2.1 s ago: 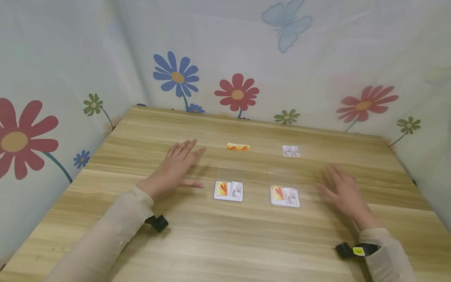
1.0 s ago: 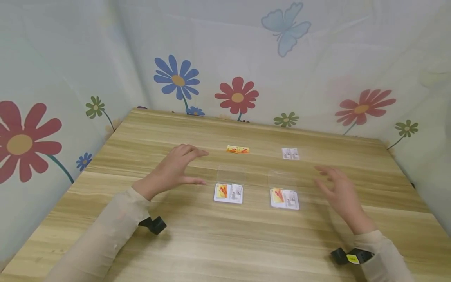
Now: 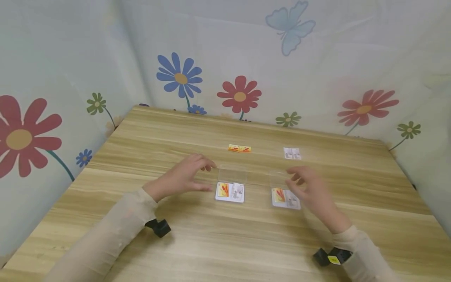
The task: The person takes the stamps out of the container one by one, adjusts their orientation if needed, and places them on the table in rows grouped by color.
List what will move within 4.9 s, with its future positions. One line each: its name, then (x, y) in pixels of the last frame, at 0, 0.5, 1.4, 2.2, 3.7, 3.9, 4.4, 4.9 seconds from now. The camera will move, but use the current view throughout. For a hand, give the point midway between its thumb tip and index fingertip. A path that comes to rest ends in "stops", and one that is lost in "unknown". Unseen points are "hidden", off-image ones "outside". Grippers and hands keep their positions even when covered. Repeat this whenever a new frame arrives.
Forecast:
left hand: (210, 178) (213, 181) (213, 187) stops
right hand: (281, 176) (264, 178) (236, 183) (220, 186) (219, 187) (219, 186) (220, 183) (218, 181)

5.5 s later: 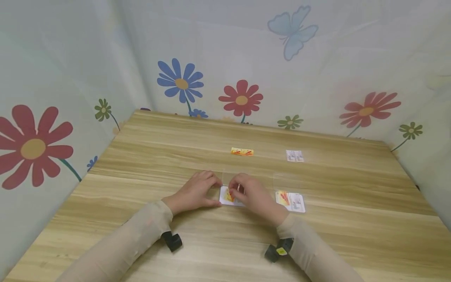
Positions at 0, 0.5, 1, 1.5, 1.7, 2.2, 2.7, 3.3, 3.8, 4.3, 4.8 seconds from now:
yellow and red stamp: (230, 194) (230, 191) (231, 187) (236, 182) (239, 179) (246, 168) (253, 159) (257, 147) (261, 145) (264, 145) (263, 149)
right hand: (226, 189) (229, 185) (231, 182) (237, 178) (241, 175) (248, 165) (254, 156) (258, 145) (261, 144) (264, 143) (263, 147)

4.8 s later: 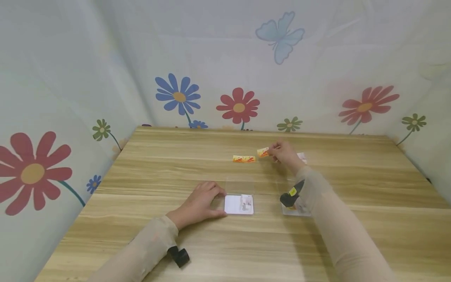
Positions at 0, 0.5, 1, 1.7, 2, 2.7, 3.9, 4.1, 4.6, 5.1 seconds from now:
right hand: (263, 151) (262, 155) (263, 156) (262, 159) (264, 158) (267, 151) (263, 151) (261, 154) (257, 162) (253, 175)

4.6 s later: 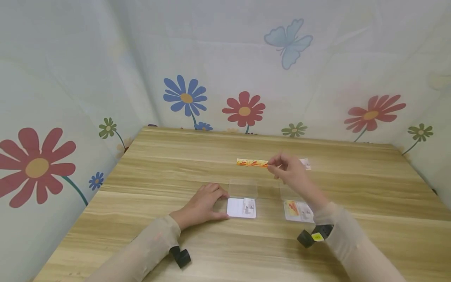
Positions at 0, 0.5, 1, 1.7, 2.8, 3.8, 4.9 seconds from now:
right hand: (262, 166) (259, 178) (254, 188) (250, 196) (247, 201) (248, 204) (247, 199)

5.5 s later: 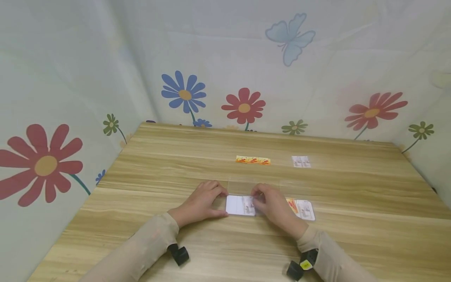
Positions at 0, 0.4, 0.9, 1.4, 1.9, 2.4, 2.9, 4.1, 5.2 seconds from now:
pale pink and white stamp: (249, 204) (249, 204) (250, 203) (256, 198) (262, 190) (273, 179) (283, 170) (304, 157) (316, 159)
right hand: (247, 198) (248, 197) (250, 195) (255, 188) (262, 181) (272, 171) (281, 163) (301, 151) (312, 152)

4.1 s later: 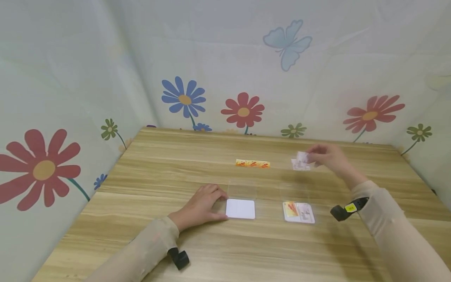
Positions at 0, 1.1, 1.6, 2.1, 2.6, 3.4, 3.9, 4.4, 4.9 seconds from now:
pale pink and white stamp: (303, 160) (315, 162) (316, 164) stops
right hand: (300, 154) (311, 155) (312, 157) (312, 157) (311, 159) (310, 160) (311, 158) (315, 154) (318, 150)

